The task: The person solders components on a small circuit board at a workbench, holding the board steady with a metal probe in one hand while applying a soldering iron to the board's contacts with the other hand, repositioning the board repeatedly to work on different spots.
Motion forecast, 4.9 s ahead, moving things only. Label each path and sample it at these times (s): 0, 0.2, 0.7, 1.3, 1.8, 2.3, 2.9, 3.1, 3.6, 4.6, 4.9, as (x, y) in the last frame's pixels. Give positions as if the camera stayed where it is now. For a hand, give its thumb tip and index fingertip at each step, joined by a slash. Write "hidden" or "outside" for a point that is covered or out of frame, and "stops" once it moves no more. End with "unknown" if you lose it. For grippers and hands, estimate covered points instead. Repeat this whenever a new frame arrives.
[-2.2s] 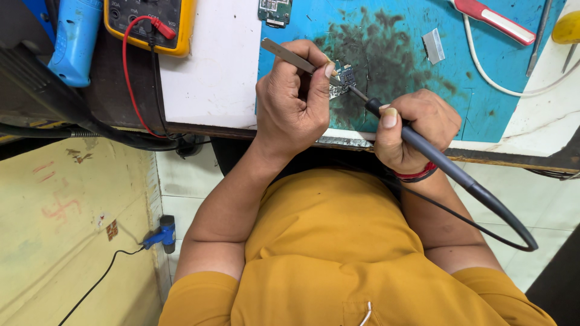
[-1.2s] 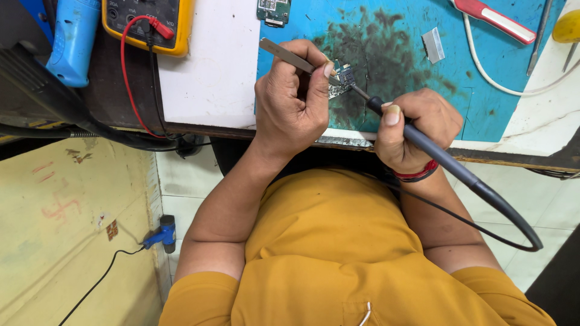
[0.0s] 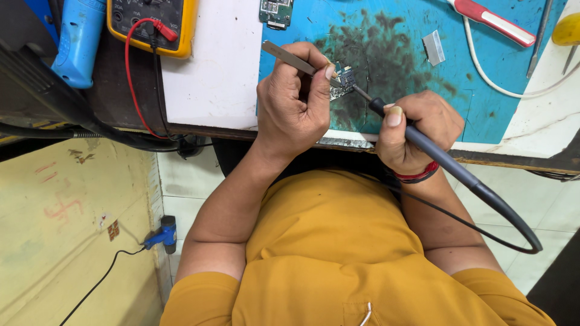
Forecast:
grey soldering iron: (421, 141) (421, 141) (422, 142) (421, 143) (420, 143) (419, 142) (421, 143) (420, 142) (417, 133) (375, 104) (374, 103)
metal tweezers: (302, 64) (302, 64) (301, 64) (302, 64) (302, 64) (301, 64) (301, 64) (302, 64) (293, 73) hidden hidden
left hand: (331, 66)/(322, 64) (330, 66)/(323, 64) (330, 67)/(323, 65) (330, 66)/(323, 64) (330, 66)/(322, 64) (330, 67)/(322, 63) (331, 68)/(323, 64) (331, 66)/(322, 64) (321, 73)/(312, 68) outside outside/(303, 9)
right hand: (393, 103)/(398, 112) (393, 103)/(398, 112) (393, 103)/(398, 113) (391, 105)/(396, 112) (391, 103)/(396, 113) (390, 104)/(396, 112) (391, 105)/(396, 113) (392, 105)/(397, 113) (394, 100)/(402, 79) (337, 104)/(369, 61) (334, 103)/(368, 60)

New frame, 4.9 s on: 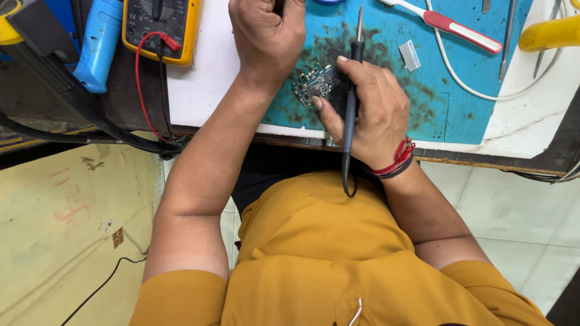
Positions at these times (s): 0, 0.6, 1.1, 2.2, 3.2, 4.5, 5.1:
grey soldering iron: (352, 98) (361, 101) (383, 100) (398, 140) (394, 140) (385, 141) (384, 141)
left hand: outside/(289, 19) outside/(289, 26) outside/(277, 21) (316, 84)/(310, 79) (312, 80)/(304, 77) stops
right hand: (318, 99)/(343, 58) (323, 98)/(354, 59) (363, 83)/(386, 63) (364, 109)/(373, 105) (364, 110)/(370, 106) (359, 112)/(366, 108) (359, 114)/(366, 110)

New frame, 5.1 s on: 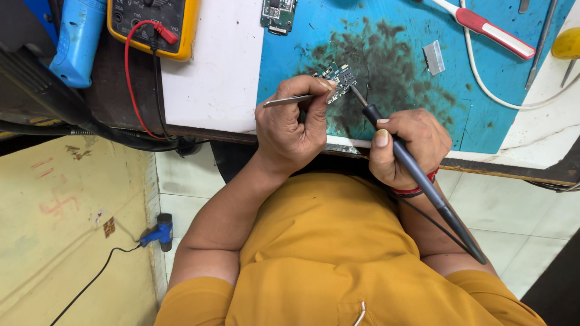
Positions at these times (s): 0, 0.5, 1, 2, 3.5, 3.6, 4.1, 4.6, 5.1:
right hand: (381, 126)/(389, 122) (378, 124)/(405, 118) (377, 122)/(386, 117) (378, 123)/(384, 121) (376, 122)/(383, 119) (375, 123)/(382, 120) (374, 123)/(382, 121) (378, 122)/(385, 117) (382, 119)/(390, 118)

